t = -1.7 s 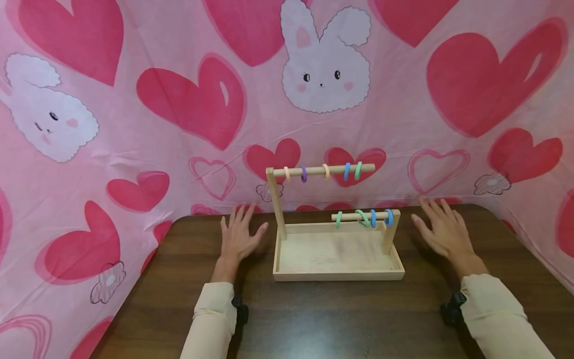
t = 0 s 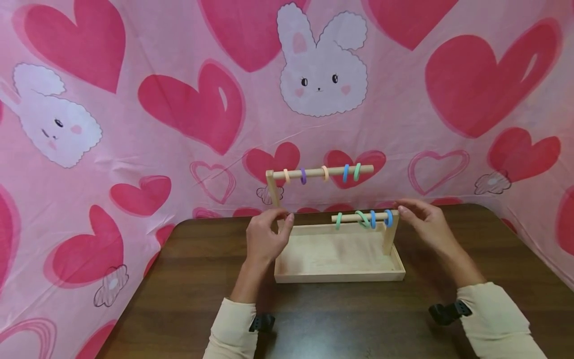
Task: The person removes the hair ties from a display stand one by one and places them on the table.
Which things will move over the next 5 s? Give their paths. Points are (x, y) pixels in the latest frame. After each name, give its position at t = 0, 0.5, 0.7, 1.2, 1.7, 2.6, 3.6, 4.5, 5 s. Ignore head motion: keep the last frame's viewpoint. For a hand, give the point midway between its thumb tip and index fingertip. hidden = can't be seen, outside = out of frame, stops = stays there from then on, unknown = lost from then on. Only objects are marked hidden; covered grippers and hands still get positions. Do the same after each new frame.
left hand: (290, 216) (312, 219) (318, 221) (330, 227) (338, 229) (343, 230) (341, 231) (339, 229) (337, 229)

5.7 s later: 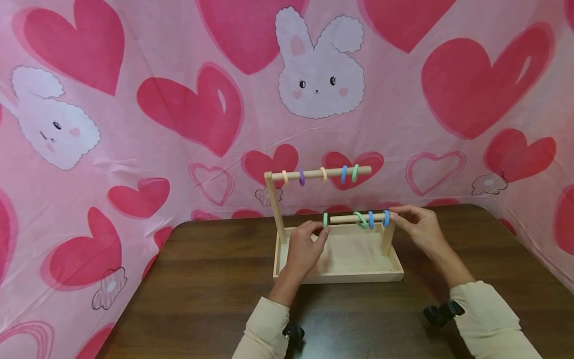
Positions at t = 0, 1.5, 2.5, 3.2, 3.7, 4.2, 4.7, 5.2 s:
green hair tie: (326, 220) (323, 229) (334, 243) (344, 259) (355, 276) (360, 288) (363, 293) (363, 294)
left hand: (330, 230) (325, 234) (336, 249) (345, 265) (355, 283) (360, 293) (366, 300) (366, 302)

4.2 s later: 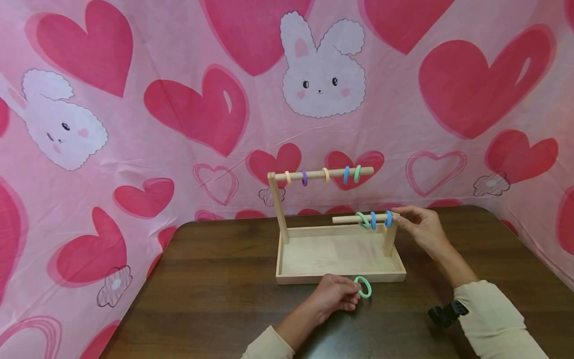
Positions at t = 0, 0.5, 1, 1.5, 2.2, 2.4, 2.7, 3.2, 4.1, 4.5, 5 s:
left hand: (363, 293) (368, 299) (369, 302) (369, 303) (363, 302) (361, 300) (361, 297) (360, 275) (363, 256) (365, 250) (365, 240)

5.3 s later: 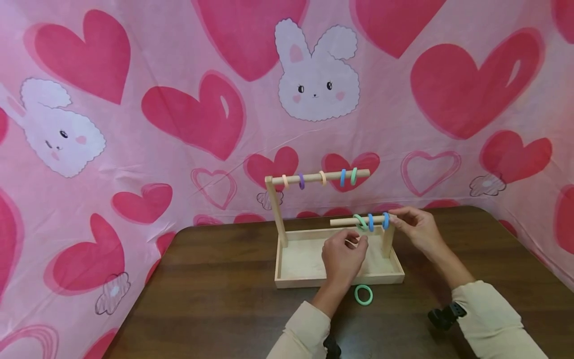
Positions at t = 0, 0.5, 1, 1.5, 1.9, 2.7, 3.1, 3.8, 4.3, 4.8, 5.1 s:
green hair tie: (361, 221) (361, 221) (358, 220) (360, 222) (360, 222) (357, 222) (353, 221) (348, 222) (345, 222) stops
left hand: (364, 237) (369, 237) (365, 230) (364, 230) (367, 231) (362, 229) (358, 229) (353, 229) (350, 229) stops

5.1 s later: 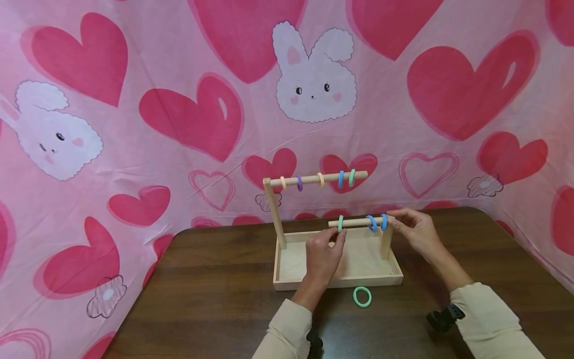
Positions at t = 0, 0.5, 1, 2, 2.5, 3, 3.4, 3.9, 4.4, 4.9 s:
green hair tie: (340, 223) (335, 224) (332, 224) (326, 223) (324, 228) (325, 233) (327, 238) (329, 245) (333, 251) (337, 262)
left hand: (346, 232) (343, 231) (337, 232) (329, 231) (326, 235) (327, 239) (328, 245) (328, 250) (333, 257) (336, 266)

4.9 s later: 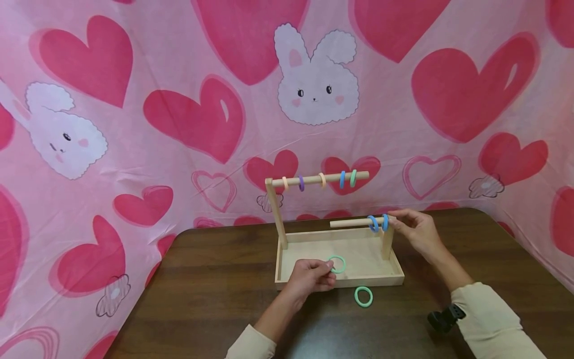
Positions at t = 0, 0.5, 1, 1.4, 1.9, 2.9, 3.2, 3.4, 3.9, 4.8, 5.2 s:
green hair tie: (337, 264) (340, 282) (341, 293) stops
left hand: (337, 269) (339, 286) (341, 298) (339, 302) (340, 303) (336, 306) (334, 308) (333, 306) (330, 294) (342, 271) (346, 264)

